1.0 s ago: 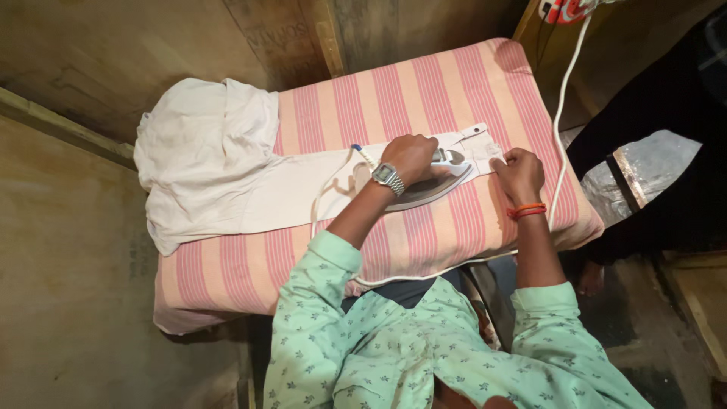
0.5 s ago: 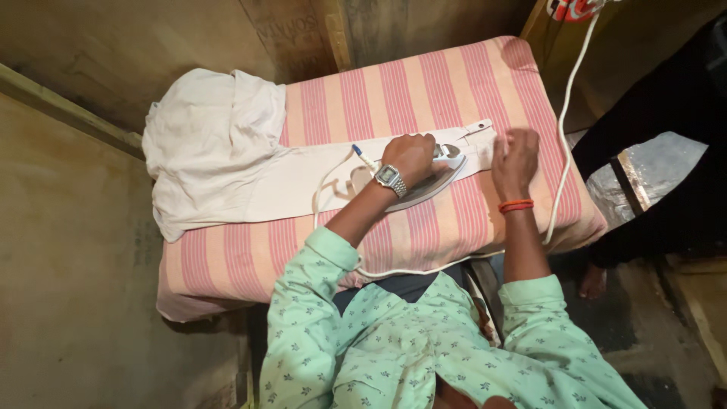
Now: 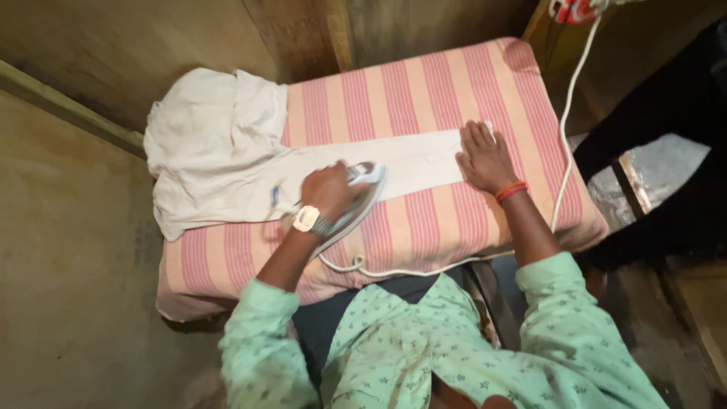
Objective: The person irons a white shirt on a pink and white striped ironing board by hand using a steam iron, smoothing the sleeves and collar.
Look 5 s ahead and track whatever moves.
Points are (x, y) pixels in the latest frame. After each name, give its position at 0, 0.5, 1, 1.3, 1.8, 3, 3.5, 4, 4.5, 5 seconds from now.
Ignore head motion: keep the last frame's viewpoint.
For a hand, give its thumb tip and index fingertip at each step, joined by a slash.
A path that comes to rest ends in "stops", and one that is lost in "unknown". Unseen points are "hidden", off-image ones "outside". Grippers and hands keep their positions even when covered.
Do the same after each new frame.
white and grey steam iron: (344, 204) (280, 204) (264, 231) (275, 196) (263, 227) (332, 175) (304, 179) (401, 152) (397, 151) (286, 199)
left hand: (369, 186)/(342, 178) (291, 177)/(261, 180) (274, 203)/(244, 209) (284, 169)/(255, 171) (270, 197)/(240, 203) (353, 165)/(327, 156) (324, 168)/(297, 158) (421, 145)/(401, 131) (419, 143)/(400, 128) (303, 176)/(275, 174)
right hand: (461, 155)/(467, 128) (459, 156)/(466, 130) (462, 157)/(467, 132) (460, 158)/(467, 132) (460, 157)/(467, 132) (461, 159)/(468, 133) (462, 159)/(468, 133) (482, 132)/(501, 132) (485, 130)/(495, 132) (484, 130)/(495, 133)

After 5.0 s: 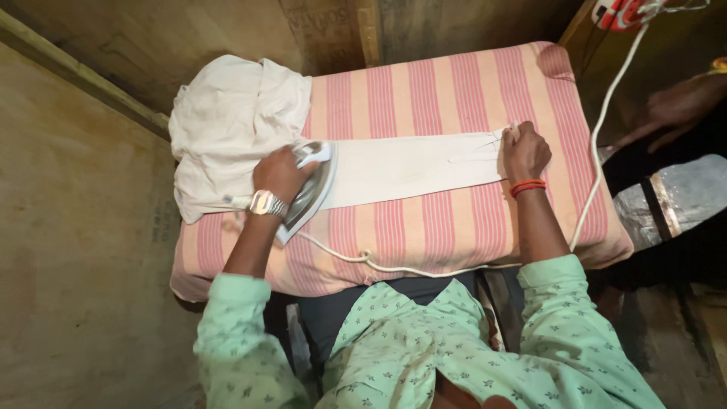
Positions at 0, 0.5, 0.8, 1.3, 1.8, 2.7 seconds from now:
white and grey steam iron: (303, 187) (296, 179) (289, 194) (282, 202) (286, 187) (282, 185)
left hand: (321, 166)/(294, 161) (306, 155)/(278, 154) (299, 168)/(271, 171) (294, 173)/(266, 173) (297, 161)/(269, 161) (295, 161)/(268, 160)

